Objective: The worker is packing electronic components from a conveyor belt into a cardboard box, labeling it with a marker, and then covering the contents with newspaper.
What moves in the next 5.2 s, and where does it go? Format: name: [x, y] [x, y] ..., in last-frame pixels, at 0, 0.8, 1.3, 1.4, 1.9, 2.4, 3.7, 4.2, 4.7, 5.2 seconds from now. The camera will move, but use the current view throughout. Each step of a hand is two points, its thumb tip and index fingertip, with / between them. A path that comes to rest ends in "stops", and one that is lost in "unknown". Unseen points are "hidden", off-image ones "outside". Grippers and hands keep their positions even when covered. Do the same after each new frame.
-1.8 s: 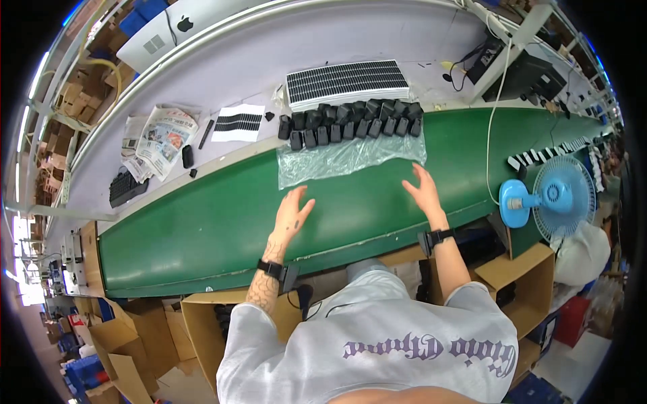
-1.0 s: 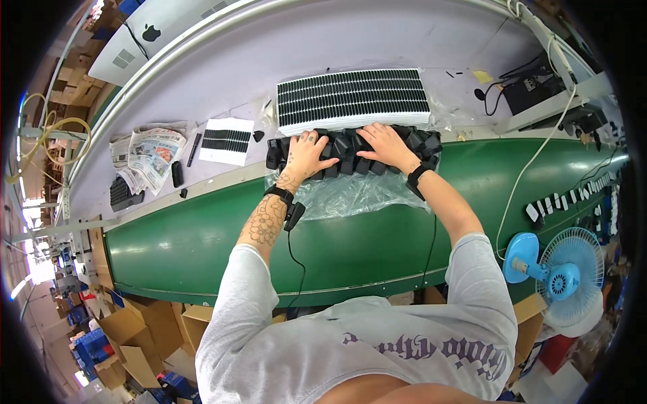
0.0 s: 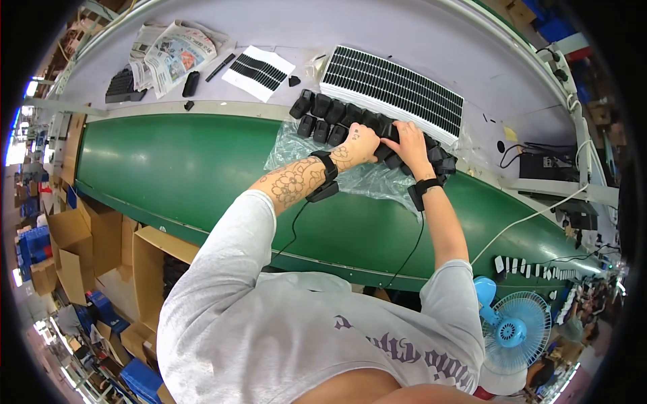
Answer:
bunch of black plastic components: [370, 129] [210, 277] [197, 377] [201, 383] [195, 380] [183, 361] [185, 358] [169, 324] [203, 272] [203, 265]
bunch of black plastic components: [390, 132] [279, 224] [193, 285] [201, 282] [201, 284] [223, 267] [211, 276] [171, 304] hidden hidden
left hand: [375, 162]/[365, 145] [198, 272]/[211, 263] [200, 381]/[196, 366] [206, 389]/[203, 373] [199, 385]/[198, 370] [183, 364]/[188, 349] [185, 360]/[189, 346] [176, 317]/[175, 309] [206, 273]/[198, 270] [210, 267]/[201, 264]
right hand: [383, 140]/[394, 124] [286, 216]/[289, 202] [204, 285]/[197, 276] [210, 282]/[203, 273] [210, 282]/[201, 276] [221, 263]/[221, 257] [211, 275]/[210, 263] [174, 319]/[182, 314] [219, 262]/[225, 251] [219, 260]/[220, 250]

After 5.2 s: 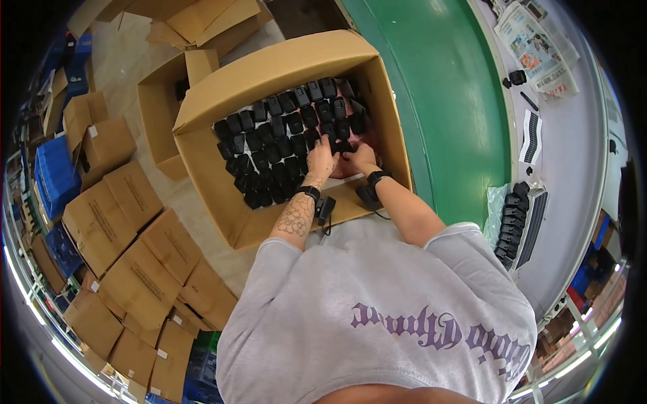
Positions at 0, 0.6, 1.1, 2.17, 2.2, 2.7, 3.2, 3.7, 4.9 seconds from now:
bunch of black plastic components: [339, 147] [339, 154] [346, 154] [332, 159] [332, 159] hidden hidden hidden hidden
left hand: [337, 154]/[327, 139] [330, 147]/[323, 141] [334, 148]/[333, 146] [297, 189]/[298, 189] [301, 190]/[303, 189] [354, 176]/[358, 166] [352, 147]/[342, 141] [383, 182]/[372, 167] [363, 176]/[352, 163]
right hand: [345, 155]/[354, 148] [347, 161]/[350, 156] [356, 146]/[357, 146] [378, 155]/[371, 148] [385, 164]/[376, 156] [426, 284]/[425, 274] [467, 263]/[472, 264] [500, 261]/[513, 259] [509, 261]/[511, 266]

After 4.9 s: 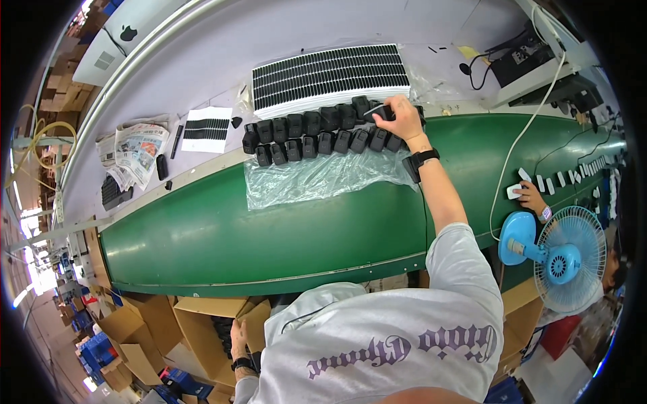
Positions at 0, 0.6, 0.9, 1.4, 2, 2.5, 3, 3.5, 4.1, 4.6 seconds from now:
bunch of black plastic components: [381, 113] [413, 123] [413, 123] [394, 209] [390, 236] [385, 246] [312, 254] [247, 329] [273, 303] [271, 302]
bunch of black plastic components: [271, 155] [271, 155] [271, 155] [271, 155] [275, 157] [279, 178] [204, 324] [257, 338] [267, 319] [265, 323]
left hand: [245, 320]/[240, 321] [244, 320]/[240, 321] [246, 320]/[240, 320] [260, 215]/[250, 198] [288, 167]/[275, 146] [292, 181]/[276, 166] [199, 321]/[201, 311] [264, 335]/[259, 332] [277, 320]/[265, 314] [271, 323]/[265, 319]
right hand: [378, 115]/[390, 104] [414, 114]/[422, 123] [411, 115]/[419, 121] [406, 185]/[391, 205] [400, 216]/[385, 232] [395, 224]/[380, 242] [300, 234]/[308, 251] [239, 335]/[243, 320] [268, 306]/[267, 294] [268, 307]/[267, 294]

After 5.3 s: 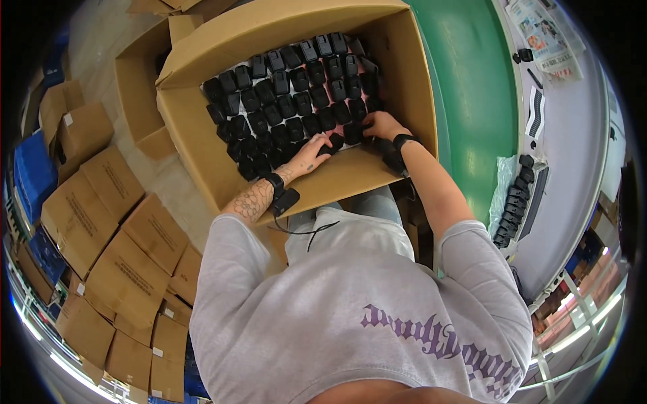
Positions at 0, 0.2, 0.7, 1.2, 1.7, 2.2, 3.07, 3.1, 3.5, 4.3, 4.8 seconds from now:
bunch of black plastic components: [357, 131] [368, 132] [362, 133] [362, 132] [371, 134] stops
bunch of black plastic components: [332, 143] [337, 142] [329, 145] [333, 143] [335, 141] [347, 132] [334, 140] [334, 141] [328, 145] stops
black marker: [535, 79] [535, 79] [535, 79] [535, 79] [535, 79] [535, 79] [535, 79] [535, 79] [532, 81] [554, 207] [536, 289]
left hand: [328, 158]/[330, 145] [324, 160]/[331, 147] [320, 155]/[322, 141] [322, 149]/[325, 141] [324, 149]/[325, 146] [336, 140]/[338, 137] [302, 217]/[297, 209] [308, 218]/[302, 211] [336, 205]/[334, 193] [508, 204]/[489, 195] [490, 266]/[464, 261]
right hand: [368, 133]/[366, 123] [375, 129]/[379, 127] [381, 122]/[381, 118] [377, 121]/[369, 118] [439, 130]/[444, 123] [420, 139]/[427, 130] [527, 69]/[519, 78] [525, 69]/[516, 78] [525, 69]/[520, 77] [504, 190]/[503, 182] [490, 244]/[492, 244]

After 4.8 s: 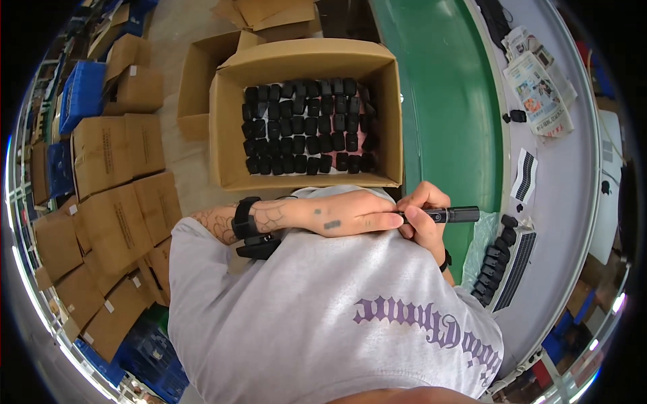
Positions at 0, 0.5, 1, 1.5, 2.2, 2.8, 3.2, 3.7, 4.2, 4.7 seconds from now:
black marker: [439, 215] [494, 191] [431, 148] [428, 139] [426, 137] [425, 137] [429, 145] [480, 183] [468, 209] [485, 245]
left hand: [401, 220]/[387, 230] [336, 125]/[327, 148] [277, 163]/[270, 167] [269, 165]/[260, 169] [268, 165]/[259, 171] [269, 166]/[258, 167] [282, 156]/[274, 158] [416, 182]/[421, 168] [422, 197]/[430, 184] [452, 211]/[456, 202]
right hand: [406, 206]/[413, 213] [499, 165]/[487, 165] [416, 131]/[413, 139] [404, 122]/[401, 130] [402, 121]/[401, 131] [401, 123]/[401, 131] [415, 130]/[412, 134] [461, 163]/[457, 169] [447, 193]/[442, 193] [473, 216]/[466, 210]

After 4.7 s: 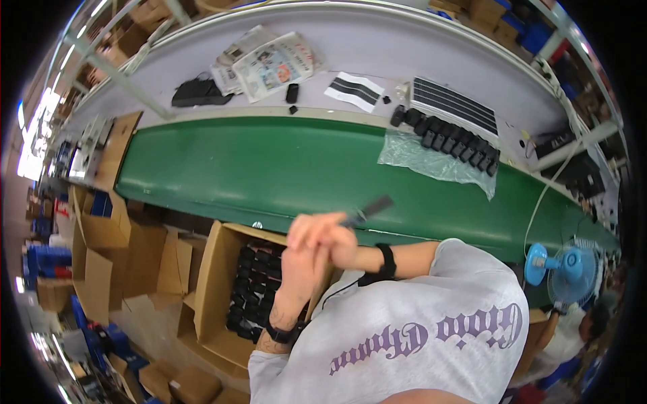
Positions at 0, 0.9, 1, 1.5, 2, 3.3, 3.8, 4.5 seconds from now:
black marker: [362, 214] [334, 92] [334, 92] [334, 92] hidden hidden hidden hidden
newspaper with colour photos: [274, 66] [274, 66] [274, 66] [274, 66] [265, 68] [230, 337] [240, 357] [209, 362]
left hand: [325, 243]/[321, 233] [290, 273]/[283, 263] [295, 291]/[288, 285] [314, 333]/[311, 320] [319, 341]/[310, 334] [251, 350]/[256, 340] [269, 353]/[253, 343] outside/[221, 403]
right hand: [321, 236]/[312, 245] [360, 184]/[356, 185] [376, 205]/[373, 206] [345, 117]/[344, 118] [303, 52]/[309, 42] [270, 296]/[274, 301] [268, 321]/[269, 317] [287, 275]/[287, 272]

